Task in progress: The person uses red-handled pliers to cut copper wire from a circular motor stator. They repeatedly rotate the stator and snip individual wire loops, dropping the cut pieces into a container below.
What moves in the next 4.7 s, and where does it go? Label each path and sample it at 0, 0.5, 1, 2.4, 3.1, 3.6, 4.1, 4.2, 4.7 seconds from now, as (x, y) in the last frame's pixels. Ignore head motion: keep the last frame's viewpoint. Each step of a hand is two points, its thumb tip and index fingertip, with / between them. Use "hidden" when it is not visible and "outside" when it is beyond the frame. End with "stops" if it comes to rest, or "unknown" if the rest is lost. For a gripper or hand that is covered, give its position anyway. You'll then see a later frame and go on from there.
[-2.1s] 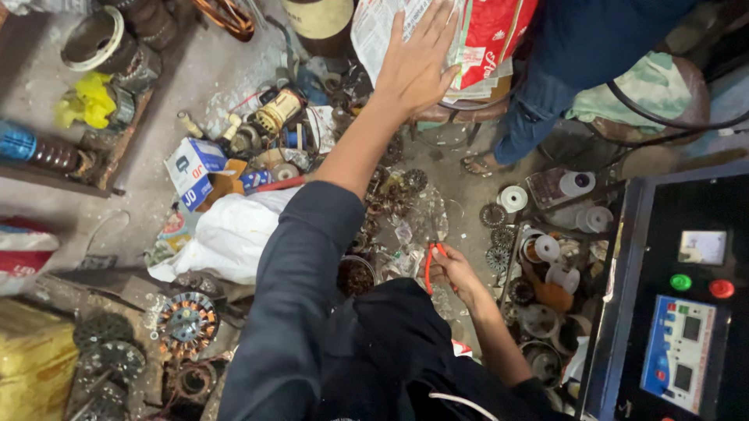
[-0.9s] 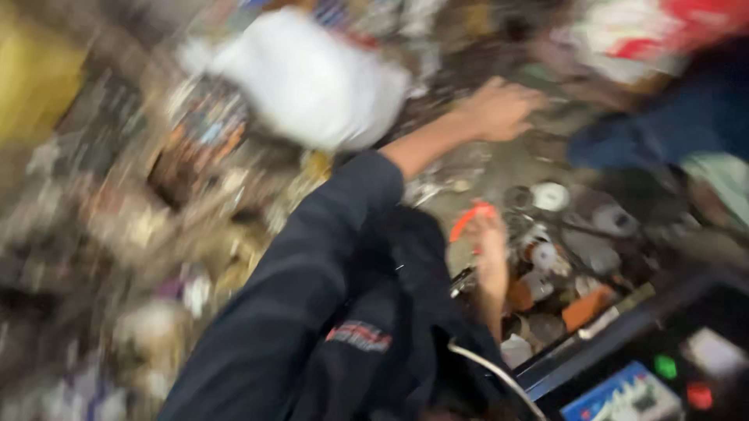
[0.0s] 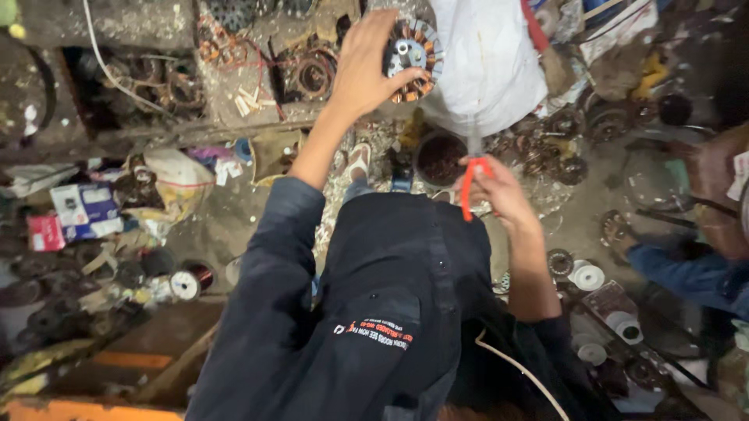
red-handled long-nose pliers: (475, 164) (463, 156) (461, 155) (466, 147) (473, 158) (471, 148) (464, 149) (465, 149) (469, 145)
circular copper-wound motor stator with shaft: (404, 61) (437, 77) (434, 80) (448, 85) stops
left hand: (419, 73)/(392, 11) (464, 63)/(455, 39) (456, 67)/(460, 49) (459, 70)/(469, 55) (454, 60)/(466, 51) (454, 65)/(465, 55) (442, 78)/(464, 56) stops
right hand: (476, 169)/(464, 163) (463, 163)/(450, 159) (464, 159)/(448, 159) (459, 156)/(455, 152) (474, 166)/(464, 163) (474, 149)/(462, 152) (470, 146)/(459, 161) (472, 144)/(461, 160) (472, 141)/(464, 156)

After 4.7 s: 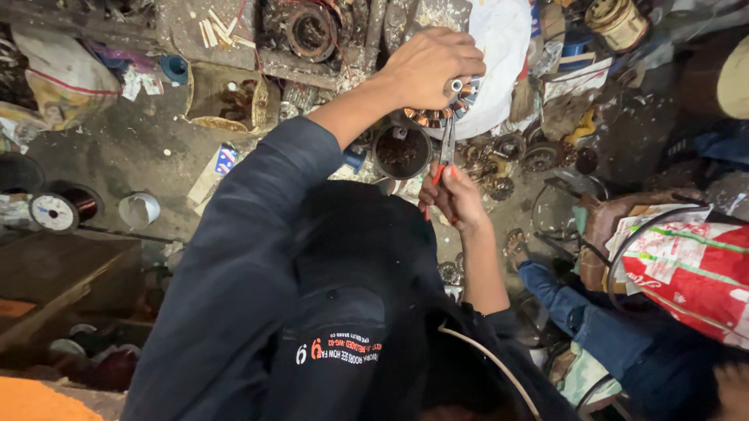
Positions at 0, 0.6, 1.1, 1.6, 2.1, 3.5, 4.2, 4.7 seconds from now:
red-handled long-nose pliers: (445, 167) (442, 163) (453, 213) (457, 202) (453, 184) (474, 163) stops
circular copper-wound motor stator with shaft: (441, 91) (438, 87) (445, 96) (457, 99) (451, 88) (464, 95) (461, 93) (454, 96)
left hand: (443, 86)/(476, 72) (449, 87)/(470, 77) (470, 105)/(482, 73) (489, 98)/(510, 70) (472, 68)/(494, 58) (479, 70)/(501, 60) (477, 73)/(499, 62) (471, 78)/(491, 67)
right hand: (450, 165)/(436, 176) (442, 171)/(426, 166) (456, 202)/(446, 199) (455, 200)/(447, 199) (450, 193)/(457, 183) (472, 172)/(477, 152) (468, 175)/(476, 154) (476, 178)/(480, 159)

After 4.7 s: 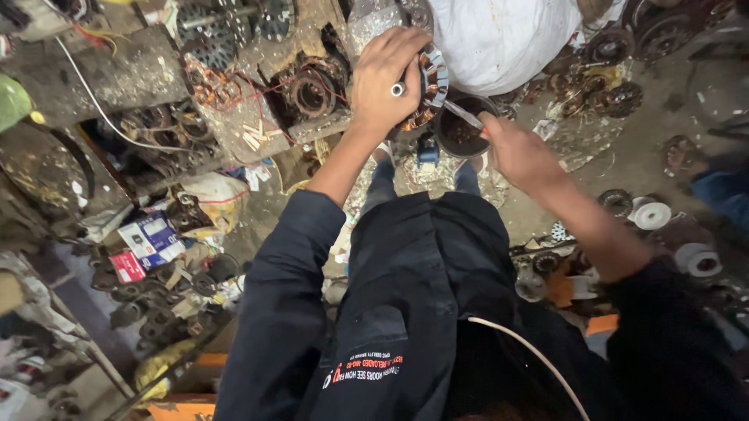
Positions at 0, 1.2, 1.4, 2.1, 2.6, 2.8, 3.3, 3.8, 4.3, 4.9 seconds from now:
red-handled long-nose pliers: (480, 125) (480, 114) (474, 118) (469, 124) (467, 131) (460, 136) (455, 136) (449, 138) (438, 133) (432, 126)
right hand: (490, 139)/(485, 117) (488, 133)/(484, 117) (488, 133)/(481, 110) (486, 142)/(478, 121) (460, 147)/(466, 152) (451, 148)/(465, 144) (449, 144)/(446, 155) (435, 137)/(437, 145) (432, 146)/(423, 145) (429, 132)/(438, 112)

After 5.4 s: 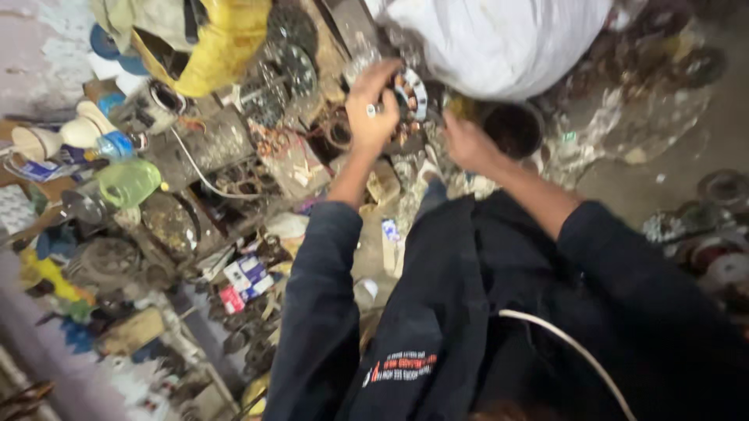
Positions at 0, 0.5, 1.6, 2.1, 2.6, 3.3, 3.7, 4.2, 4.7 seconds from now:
red-handled long-nose pliers: (446, 122) (442, 146) (440, 122) (437, 130) (465, 117) (385, 186) (365, 167) (591, 195) (485, 154)
circular copper-wound motor stator with shaft: (393, 105) (392, 108) (386, 110) (381, 116) (386, 115) (421, 104) (437, 112) (403, 92) (400, 125)
left hand: (387, 99)/(398, 72) (383, 98)/(394, 70) (380, 110)/(388, 81) (374, 110)/(383, 79) (375, 102)/(385, 69) (423, 98)/(422, 69) (439, 104)/(438, 69) (389, 77)/(398, 48) (387, 108)/(390, 69)
right hand: (442, 140)/(444, 118) (430, 150)/(436, 156) (440, 147)/(442, 134) (444, 145)/(445, 130) (471, 130)/(468, 104) (381, 193)/(382, 183) (375, 177)/(370, 166) (584, 187)/(593, 179) (474, 161)/(482, 128)

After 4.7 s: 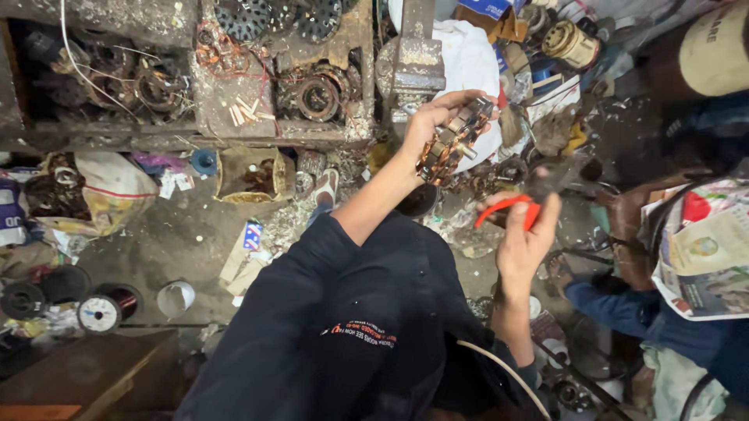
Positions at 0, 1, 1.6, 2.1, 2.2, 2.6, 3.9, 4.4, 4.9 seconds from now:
red-handled long-nose pliers: (530, 201) (561, 196) (501, 202) (461, 209) (498, 220) (508, 220) (468, 204) (468, 203) (435, 227)
circular copper-wound motor stator with shaft: (454, 140) (457, 165) (447, 169) (452, 178) (458, 180) (457, 182) (448, 185) (448, 187) (415, 153)
left hand: (455, 120)/(482, 94) (457, 131)/(488, 126) (432, 140)/(472, 126) (451, 148)/(481, 127) (457, 149)/(483, 129) (453, 156)/(482, 133) (451, 157)/(479, 135) (452, 158)/(479, 135) (401, 141)/(417, 108)
right hand: (523, 202)/(533, 181) (539, 192)/(561, 172) (487, 215)/(505, 176) (454, 232)/(477, 186) (475, 229)/(522, 186) (488, 226)/(542, 189) (464, 227)/(486, 190) (460, 228)/(485, 185) (426, 252)/(446, 188)

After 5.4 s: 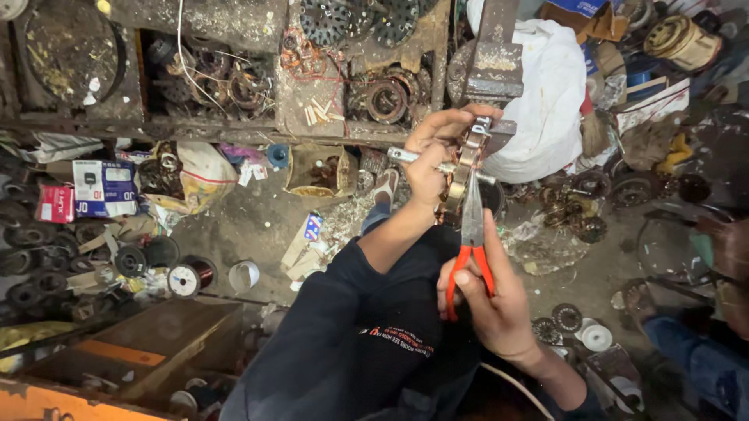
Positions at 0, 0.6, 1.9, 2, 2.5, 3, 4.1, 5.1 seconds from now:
red-handled long-nose pliers: (472, 246) (500, 236) (585, 252) (567, 239) (521, 205) (521, 195) (507, 190) (514, 187)
circular copper-wound motor stator with shaft: (465, 170) (464, 166) (505, 128) (503, 129) (507, 126) (503, 124) (492, 125) (489, 120)
left hand: (448, 152)/(468, 124) (448, 150)/(465, 124) (509, 109)/(523, 96) (511, 111)/(526, 94) (515, 113)/(532, 92) (510, 109)/(527, 91) (496, 106)/(516, 88) (496, 106)/(515, 93)
right hand: (458, 272)/(489, 209) (487, 260)/(536, 204) (572, 261)/(597, 243) (556, 251)/(578, 230) (523, 217)/(522, 197) (530, 203)/(511, 190) (506, 198)/(495, 199) (515, 189)/(499, 193)

